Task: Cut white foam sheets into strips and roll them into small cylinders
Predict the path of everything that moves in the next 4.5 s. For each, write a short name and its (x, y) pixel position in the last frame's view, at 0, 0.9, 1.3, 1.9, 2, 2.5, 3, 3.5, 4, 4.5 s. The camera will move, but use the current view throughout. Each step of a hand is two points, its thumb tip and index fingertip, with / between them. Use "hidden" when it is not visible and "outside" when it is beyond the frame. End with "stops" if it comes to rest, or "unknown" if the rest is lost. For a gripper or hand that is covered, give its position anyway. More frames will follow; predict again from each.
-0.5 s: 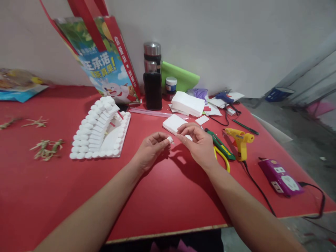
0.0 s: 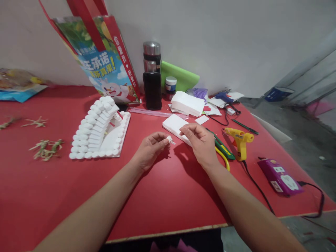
right hand: (183, 129)/(182, 131) (181, 131)/(184, 133) (182, 130)/(183, 133) (180, 133)/(175, 127) (180, 133)/(175, 127) (179, 136)/(174, 128) (179, 136)/(173, 129) (179, 137)/(172, 129) (179, 137)/(172, 129) (180, 134)/(177, 127)

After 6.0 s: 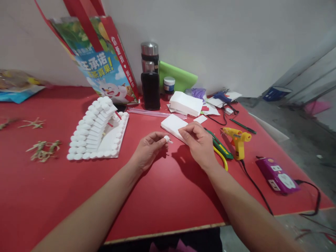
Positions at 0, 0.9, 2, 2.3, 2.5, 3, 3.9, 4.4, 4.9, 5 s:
right hand: (181, 131)/(181, 135) (176, 135)/(175, 131) (177, 134)/(177, 128) (178, 132)/(178, 127) (177, 133)/(177, 130) (174, 138)/(171, 135) (173, 139)/(168, 139) stops

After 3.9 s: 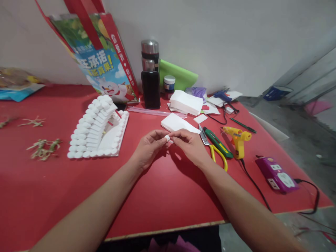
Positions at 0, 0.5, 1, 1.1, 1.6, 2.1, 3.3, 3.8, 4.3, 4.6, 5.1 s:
small white rolled cylinder: (167, 138) (168, 139) (168, 139) (168, 139) (168, 139) (168, 139) (168, 137) (165, 137) (161, 134) (162, 133) (165, 138)
red-handled scissors: hidden hidden hidden hidden hidden hidden hidden (203, 161) (205, 152) (216, 151) (184, 157)
left hand: (170, 139)/(167, 135) (171, 139)/(167, 136) (171, 139)/(167, 136) (170, 139)/(166, 136) (171, 139)/(166, 136) (172, 140)/(169, 138) (169, 138)/(169, 134) (167, 136)/(165, 136) (163, 135)/(162, 130) (162, 135)/(161, 132) (168, 142)/(165, 137)
right hand: (173, 138)/(168, 137) (174, 139)/(168, 138) (174, 139)/(167, 139) (174, 139)/(167, 139) (174, 140)/(167, 139) (176, 136)/(173, 132) (178, 129)/(179, 132) (188, 136)/(187, 133) (210, 159)/(210, 146) (210, 158)/(212, 147) (175, 166)/(182, 150)

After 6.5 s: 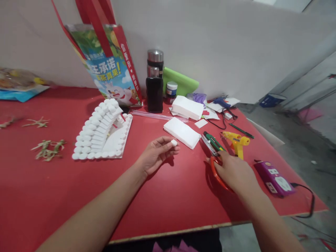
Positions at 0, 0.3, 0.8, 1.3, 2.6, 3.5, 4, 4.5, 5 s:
small white rolled cylinder: (174, 143) (173, 141) (175, 140) (177, 140) (148, 133) stops
red-handled scissors: (216, 160) (208, 157) stops
thin white sheet: (182, 132) (182, 132) (182, 132) (182, 132) (182, 132) (182, 132) (184, 130) (178, 137) (181, 155)
left hand: (175, 144)/(173, 141) (174, 143)/(173, 138) (175, 145)/(176, 135) (177, 145)/(178, 140) (150, 134)/(149, 128) (160, 136)/(160, 127) (166, 140)/(167, 133) (156, 124)/(164, 136) (174, 143)/(174, 141)
right hand: (210, 156)/(216, 160) (207, 152)/(212, 151) (170, 138)/(173, 142) (176, 139)/(177, 142) (199, 135)/(197, 132) (192, 139)/(190, 130) (195, 129)/(191, 130) (189, 134)/(190, 137) (185, 132)/(185, 138)

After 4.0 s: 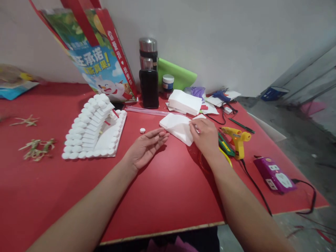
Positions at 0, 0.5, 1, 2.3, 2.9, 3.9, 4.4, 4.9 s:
thin white sheet: (178, 127) (170, 135) (174, 155) (179, 153) (180, 156) (175, 153) (176, 155) (179, 151)
left hand: (161, 138)/(162, 130) (148, 121)/(158, 134) (169, 141)/(169, 139) (160, 137)/(167, 138) (171, 142)/(169, 149) (167, 137)/(166, 149) (167, 141)/(169, 140) (164, 138)/(166, 139)
right hand: (191, 125)/(188, 127) (184, 131)/(185, 134) (180, 129)/(181, 136) (180, 141)/(177, 142) (172, 143)/(172, 142) (177, 140)/(170, 136) (173, 143)/(173, 140) (182, 140)/(179, 138)

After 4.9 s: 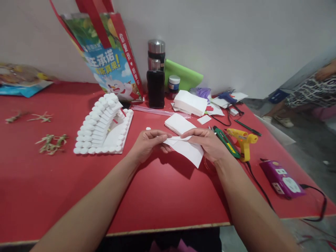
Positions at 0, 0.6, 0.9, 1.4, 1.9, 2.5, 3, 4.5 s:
thin white sheet: (186, 148) (187, 158) (185, 155) (182, 148) (195, 157) (192, 158) (197, 159) (180, 147)
left hand: (170, 137)/(171, 138) (173, 142)/(176, 139) (173, 142)/(174, 140) (169, 136)/(169, 136) (172, 143)/(174, 141) (177, 146)/(175, 146) stops
right hand: (187, 139)/(184, 137) (177, 141)/(177, 145) (176, 145)/(177, 145) (183, 142)/(172, 141) (199, 123)/(192, 126) (170, 145)/(180, 153) (176, 145)/(176, 152) (177, 147)/(182, 154)

